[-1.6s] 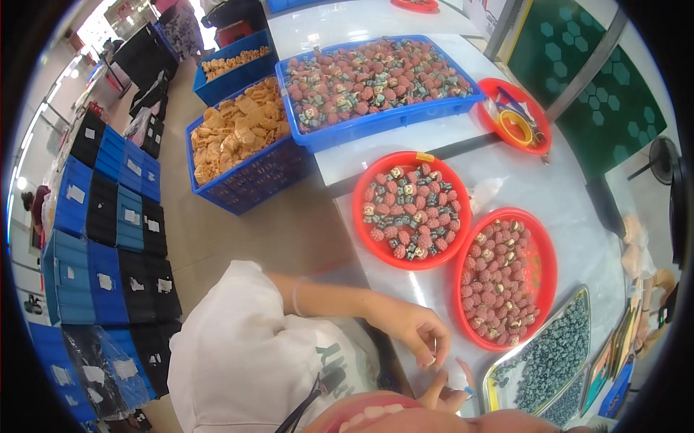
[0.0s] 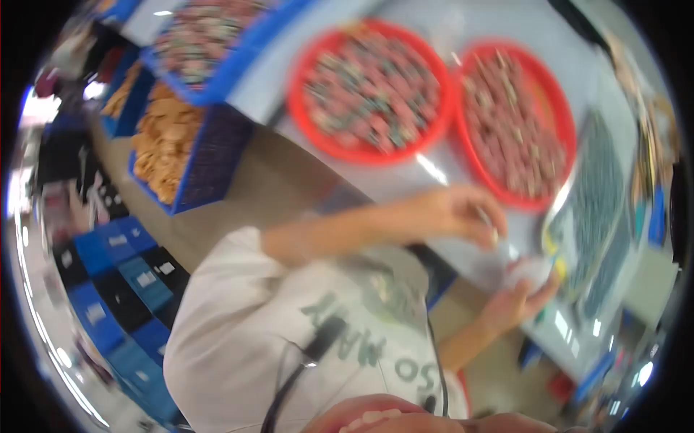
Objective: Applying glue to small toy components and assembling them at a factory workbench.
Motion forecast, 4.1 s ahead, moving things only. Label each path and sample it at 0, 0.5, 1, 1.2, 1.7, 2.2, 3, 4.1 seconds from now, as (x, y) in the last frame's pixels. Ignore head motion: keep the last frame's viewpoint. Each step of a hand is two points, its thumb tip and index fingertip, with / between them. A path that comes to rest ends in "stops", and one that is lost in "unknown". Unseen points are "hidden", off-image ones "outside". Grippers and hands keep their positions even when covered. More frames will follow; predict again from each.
white glue bottle with blue needle tip: (528, 273) (545, 273) (541, 274) (539, 283) (539, 286) (541, 250) (523, 230) (523, 230)
toy head with pink bumpy hat: (487, 220) (490, 228) (489, 229) (489, 230) (488, 233) (488, 232) (479, 246) (490, 243)
small gray-blue toy body: hidden hidden hidden hidden hidden hidden (580, 242) (507, 264)
left hand: (488, 240)/(500, 231) (492, 231)/(496, 218) (494, 230)/(493, 220) (494, 231)/(493, 221) (492, 234)/(490, 225) (488, 235)/(491, 225) (473, 249)/(487, 238) (485, 243)/(496, 230)
right hand: (529, 282)/(546, 264) (554, 296)/(563, 263) (542, 292)/(561, 266) (516, 311)/(557, 285) (514, 313)/(555, 284) (527, 257)/(553, 253) (580, 244)/(586, 240) (501, 271)/(520, 257)

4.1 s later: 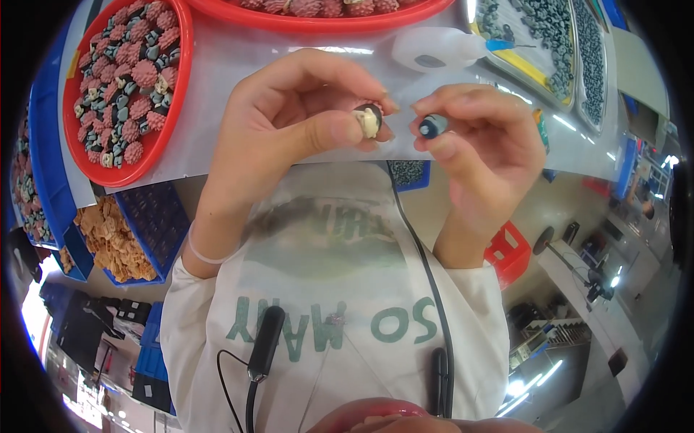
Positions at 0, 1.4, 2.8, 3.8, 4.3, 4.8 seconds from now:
left hand: (354, 129)/(368, 89) (284, 108)/(276, 58) (151, 107)/(152, 78) (406, 23)/outside outside (347, 45)/(377, 19)
right hand: (429, 144)/(448, 101) (402, 134)/(417, 91) (434, 104)/(424, 89) (453, 101)/(445, 86) (451, 101)/(452, 84) (461, 86)/(516, 61)

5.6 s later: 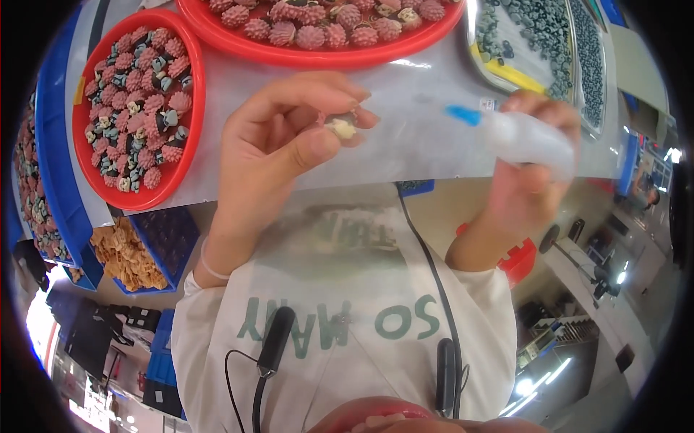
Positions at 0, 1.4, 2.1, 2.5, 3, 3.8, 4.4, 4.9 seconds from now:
white glue bottle with blue needle tip: (526, 141) (477, 80) (444, 70) stops
toy head with pink bumpy hat: (340, 123) (339, 126) (344, 128) (348, 129) (346, 133) (353, 136) (365, 150) (364, 135)
small gray-blue toy body: hidden hidden hidden hidden (566, 117) (485, 137) (395, 151) (385, 136)
left hand: (330, 140)/(338, 92) (336, 136)/(333, 104) (339, 145)/(340, 111) (347, 147)/(343, 113) (345, 149)/(345, 112) (352, 151)/(356, 100) (359, 169)/(359, 117) (366, 146)/(364, 107)
right hand: (536, 189)/(536, 106) (463, 100)/(497, 66) (540, 22)/(547, 12) (554, 25)/(556, 16) (576, 130)/(569, 100) (500, 148)/(489, 117) (398, 156)/(422, 144) (391, 147)/(398, 133)

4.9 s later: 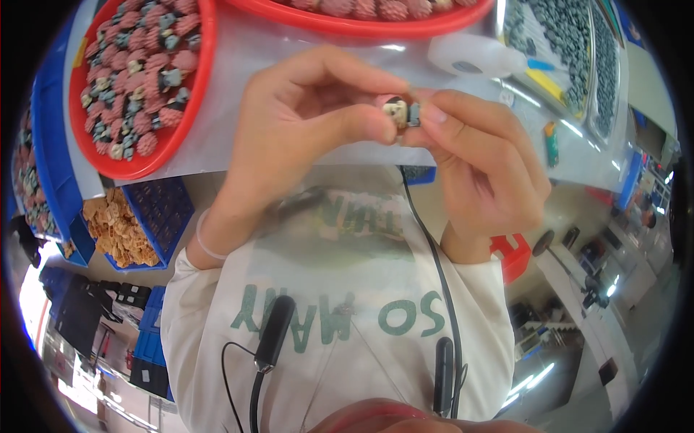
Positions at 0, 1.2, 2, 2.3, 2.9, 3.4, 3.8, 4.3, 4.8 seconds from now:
white glue bottle with blue needle tip: (475, 56) (475, 56) (535, 118) (564, 131) (557, 150) (569, 166) (529, 79) (489, 66) (489, 66)
toy head with pink bumpy hat: hidden hidden (380, 99) (386, 96) (391, 108) (396, 112) (386, 106) (398, 101) (377, 112)
left hand: (395, 123)/(394, 83) outside (387, 130)/(401, 90) (382, 118)/(393, 73) (397, 130)/(392, 80) (403, 132)/(397, 85) (385, 122)/(383, 79) (402, 118)/(391, 77) (377, 124)/(383, 92)
right hand: (418, 128)/(431, 113) (482, 128)/(487, 106) (560, 134)/(521, 82) (591, 180)/(564, 97) (548, 206)/(582, 117) (550, 228)/(590, 143) (500, 92)/(536, 73) (588, 83)/(594, 76) (577, 71)/(581, 66)

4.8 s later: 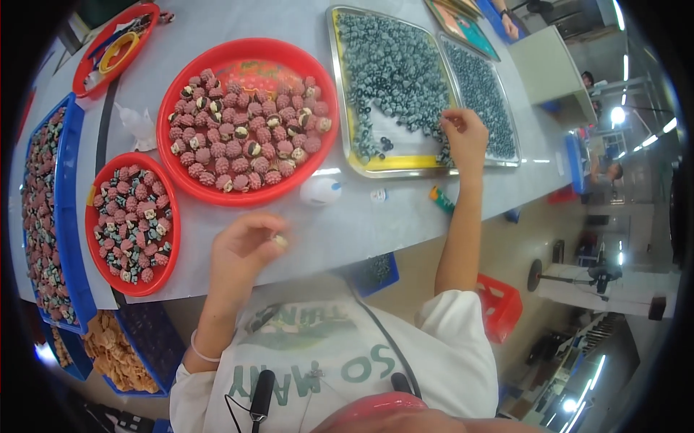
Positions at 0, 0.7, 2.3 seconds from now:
small gray-blue toy body: hidden (424, 101) (421, 122)
right hand: (444, 123)/(447, 115) (426, 109)/(430, 94) (435, 114)/(434, 111)

